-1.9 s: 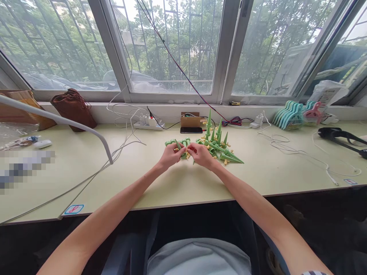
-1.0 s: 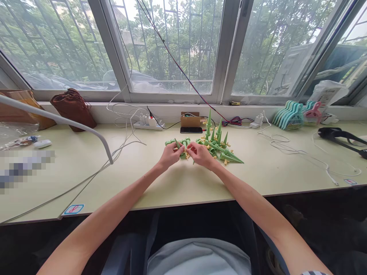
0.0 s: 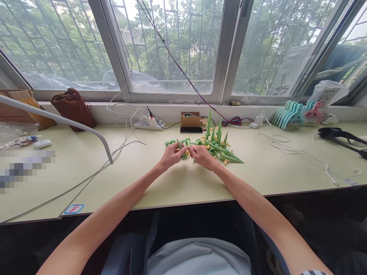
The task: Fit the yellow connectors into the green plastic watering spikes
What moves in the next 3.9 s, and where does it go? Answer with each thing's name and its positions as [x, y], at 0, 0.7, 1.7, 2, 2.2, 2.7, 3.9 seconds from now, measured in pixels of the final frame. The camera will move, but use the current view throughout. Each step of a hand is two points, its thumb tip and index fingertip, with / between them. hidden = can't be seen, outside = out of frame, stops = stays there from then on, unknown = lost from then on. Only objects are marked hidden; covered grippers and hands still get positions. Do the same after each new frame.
right hand: [187, 147]/[193, 157] [188, 148]/[192, 156] [188, 147]/[191, 154] [187, 150]/[189, 155] [187, 150]/[192, 156] [186, 155]/[188, 155] [185, 152]/[191, 161]

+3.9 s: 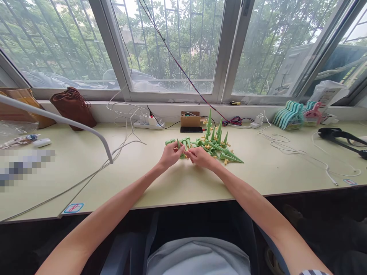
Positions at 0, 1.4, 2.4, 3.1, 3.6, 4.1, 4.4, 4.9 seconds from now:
green plastic watering spike: [179, 144] [179, 145] [180, 145] [180, 146] [180, 145] [183, 154] [186, 158] [188, 161]
right hand: [184, 152]/[191, 161] [186, 154]/[191, 156] [186, 154]/[190, 156] [187, 153]/[192, 158] [185, 152]/[189, 157] [184, 155]/[185, 154] [184, 155]/[186, 157] [184, 155]/[187, 158]

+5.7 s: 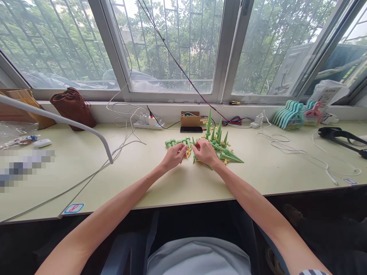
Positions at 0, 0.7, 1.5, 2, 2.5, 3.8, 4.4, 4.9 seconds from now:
left hand: [189, 146]/[186, 153] [192, 155]/[188, 159] [184, 153]/[183, 151] [184, 155]/[185, 152] [187, 153]/[187, 147] [191, 157]/[189, 146] [186, 155]/[185, 147] [182, 152]/[183, 151]
right hand: [193, 146]/[197, 150] [194, 149]/[195, 149] [193, 149]/[193, 152] [194, 149]/[193, 152] [186, 147]/[188, 147] [187, 153]/[185, 145] [188, 152]/[186, 147] [189, 154]/[187, 152]

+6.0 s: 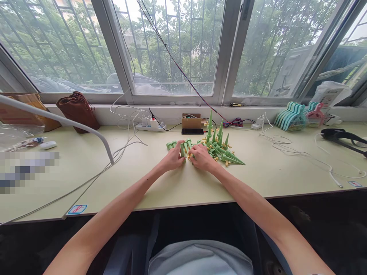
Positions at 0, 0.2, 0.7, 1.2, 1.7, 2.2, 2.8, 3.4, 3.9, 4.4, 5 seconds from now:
left hand: [184, 159]/[186, 143] [184, 159]/[186, 145] [187, 161]/[189, 150] [189, 161]/[190, 152] [187, 160]/[189, 152] [188, 161]/[189, 159] [192, 154]/[189, 154] stops
right hand: [191, 157]/[189, 157] [191, 157]/[189, 158] [191, 157]/[189, 158] [193, 148]/[193, 150] [193, 146]/[194, 148] [192, 148]/[193, 150] [191, 149]/[192, 151] stops

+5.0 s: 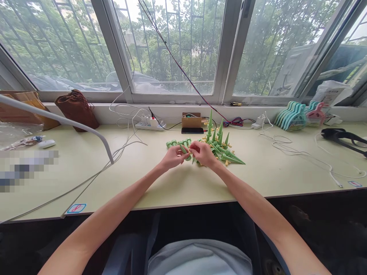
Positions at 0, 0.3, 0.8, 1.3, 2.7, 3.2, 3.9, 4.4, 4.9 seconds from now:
green plastic watering spike: [183, 150] [185, 150] [186, 151] [186, 151] [188, 148] [190, 155] [190, 157] [189, 157] [189, 152]
left hand: [193, 154]/[190, 155] [191, 155]/[188, 157] [190, 155]/[189, 157] [190, 153]/[189, 155] [189, 145]/[186, 145] [190, 147]/[188, 148] [191, 150]/[187, 150] [191, 149]/[188, 147] [186, 142]/[185, 145]
right hand: [190, 150]/[191, 152] [190, 150]/[191, 152] [191, 149]/[192, 152] [191, 148]/[197, 154] [192, 143]/[196, 150] [192, 143]/[195, 150] [193, 145]/[198, 152] [192, 144]/[198, 152] [194, 141]/[198, 149]

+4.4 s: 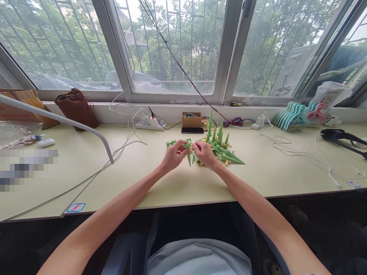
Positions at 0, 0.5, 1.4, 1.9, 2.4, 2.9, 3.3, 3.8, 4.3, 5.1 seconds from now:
green plastic watering spike: [189, 157] [189, 152] [187, 151] [186, 148] [187, 149] [187, 143] [187, 142] [189, 145] [190, 146] [191, 152]
left hand: [191, 149]/[188, 147] [186, 141]/[185, 144] [185, 140]/[187, 162] [186, 141]/[190, 160] [188, 143]/[188, 155] [191, 148]/[187, 152] [191, 149]/[188, 151] [191, 150]/[190, 150] [191, 148]/[186, 144] [190, 147]/[188, 148]

